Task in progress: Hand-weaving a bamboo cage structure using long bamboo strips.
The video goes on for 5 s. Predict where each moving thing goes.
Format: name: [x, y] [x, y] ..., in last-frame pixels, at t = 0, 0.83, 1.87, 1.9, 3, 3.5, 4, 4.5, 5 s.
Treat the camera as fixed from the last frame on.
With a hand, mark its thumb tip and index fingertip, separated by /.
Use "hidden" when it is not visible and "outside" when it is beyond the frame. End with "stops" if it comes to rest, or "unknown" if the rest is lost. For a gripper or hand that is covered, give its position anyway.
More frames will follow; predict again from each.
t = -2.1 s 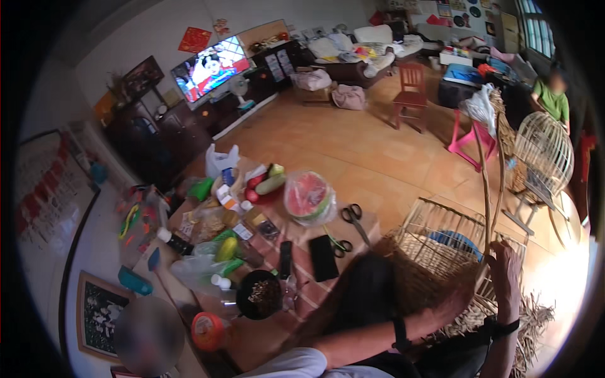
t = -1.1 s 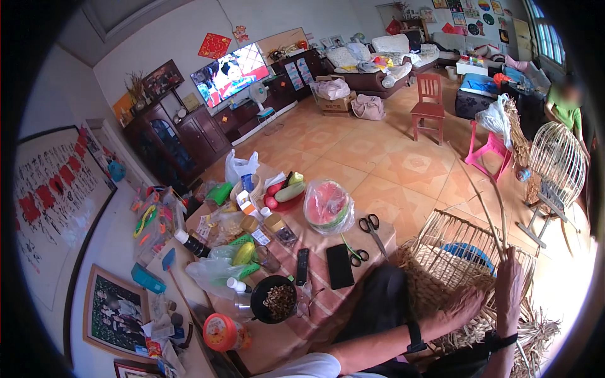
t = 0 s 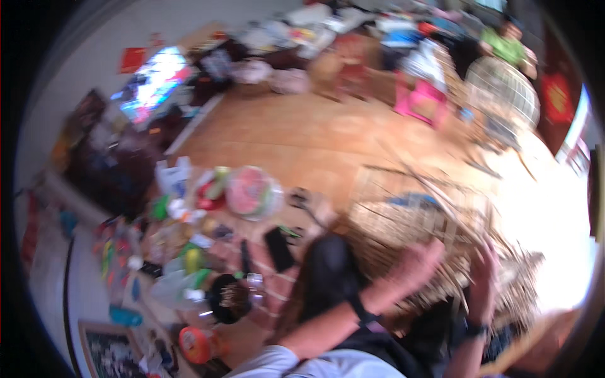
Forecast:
woven bamboo cage basket: [416, 227] [430, 235] [421, 235] [421, 233] [421, 233] [414, 223] stops
long tan weaving strip: [449, 208] [458, 248] [473, 285] [475, 283] [480, 292] hidden hidden hidden hidden
long tan weaving strip: [508, 294] [508, 294] hidden hidden [507, 194] [480, 205] [454, 215] [431, 223] [416, 220]
left hand: [439, 255]/[436, 252] [429, 246]/[445, 239] [430, 253]/[441, 249] [430, 253]/[442, 249] [440, 268]/[446, 245] [435, 274]/[438, 257] [444, 263]/[445, 256] [444, 264]/[449, 254] [448, 268]/[448, 259]
right hand: [484, 250]/[484, 239] [455, 276]/[445, 282] [469, 278]/[458, 291] [477, 276]/[465, 288] [463, 226]/[460, 228] [458, 251]/[458, 253] [455, 249]/[456, 246] [460, 250]/[466, 249] [466, 257]/[468, 250]

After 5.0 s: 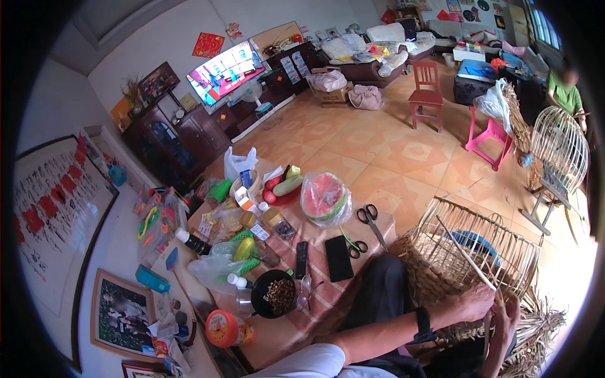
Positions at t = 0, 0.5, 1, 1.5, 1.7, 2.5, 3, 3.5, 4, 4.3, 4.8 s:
woven bamboo cage basket: [465, 260] [467, 262] [470, 261] [468, 260] [465, 259] [480, 269] [473, 267] [474, 266] [473, 269] [475, 274] [479, 274]
long tan weaving strip: hidden hidden hidden hidden hidden hidden [520, 261] [508, 306] [506, 309] [499, 308] [500, 310]
long tan weaving strip: [468, 257] [484, 329] [485, 336] [485, 336] [485, 334] [471, 344] [448, 335] [456, 329] [460, 328] [450, 325] [451, 333]
left hand: [483, 310]/[485, 300] [486, 302]/[486, 297] [492, 299]/[489, 296] [491, 299]/[487, 297] [491, 298]/[487, 297] [476, 307]/[469, 305] [454, 290]/[447, 288] [452, 274]/[457, 274] [449, 302]/[466, 287] [445, 292]/[464, 285] [442, 298]/[462, 284]
right hand: [503, 300]/[505, 295] [510, 306]/[508, 301] [516, 309]/[513, 305] [535, 312]/[535, 308] [523, 303]/[522, 302] [507, 305]/[512, 296] [487, 290]/[486, 291] [508, 304]/[504, 304] [449, 353]/[448, 358] [437, 352]/[435, 350] [442, 373]/[444, 376]

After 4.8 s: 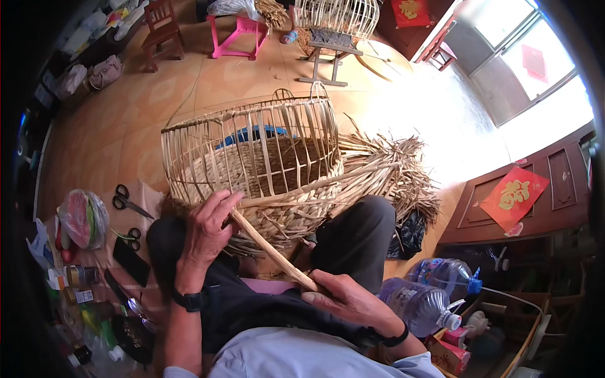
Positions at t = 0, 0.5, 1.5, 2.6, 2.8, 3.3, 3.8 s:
woven bamboo cage basket: [255, 170] [246, 166] [233, 162] [241, 162] [240, 162] [236, 170] [243, 173]
long tan weaving strip: [317, 186] [311, 187] hidden hidden hidden [296, 240] [304, 256]
long tan weaving strip: [272, 251] [296, 250] [271, 76] [228, 104] [250, 128] [262, 173] [269, 190]
left hand: [235, 221]/[240, 195] [241, 216]/[241, 202] [256, 204]/[255, 183] [266, 192]/[259, 181] [264, 186]/[254, 173] [257, 224]/[253, 200] [256, 220]/[253, 200]
right hand: [305, 296]/[315, 292] [356, 295]/[340, 293] [251, 148]/[255, 143] [277, 149]/[279, 132] [294, 171]/[301, 165] [281, 222]/[291, 218] [282, 230]/[289, 241]

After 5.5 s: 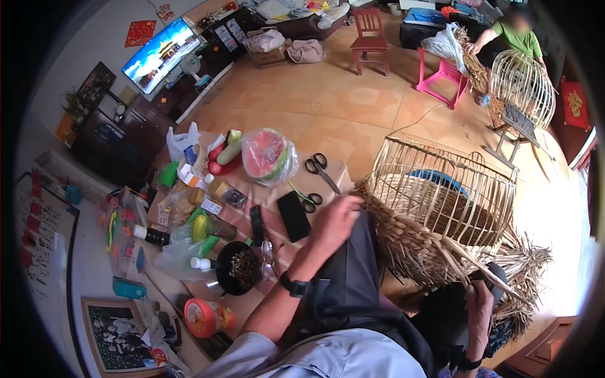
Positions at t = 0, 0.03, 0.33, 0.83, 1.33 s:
black smartphone: [293, 216] [293, 216] [293, 216] [294, 212] [279, 217]
left hand: [367, 218]/[370, 204] [343, 213]/[342, 202] [311, 215]/[282, 211] [312, 219]/[284, 212] [293, 222]/[274, 199]
right hand: [470, 287]/[469, 289] [471, 287]/[470, 289] [473, 289]/[474, 290] [472, 287]/[473, 284] [470, 302]/[476, 295]

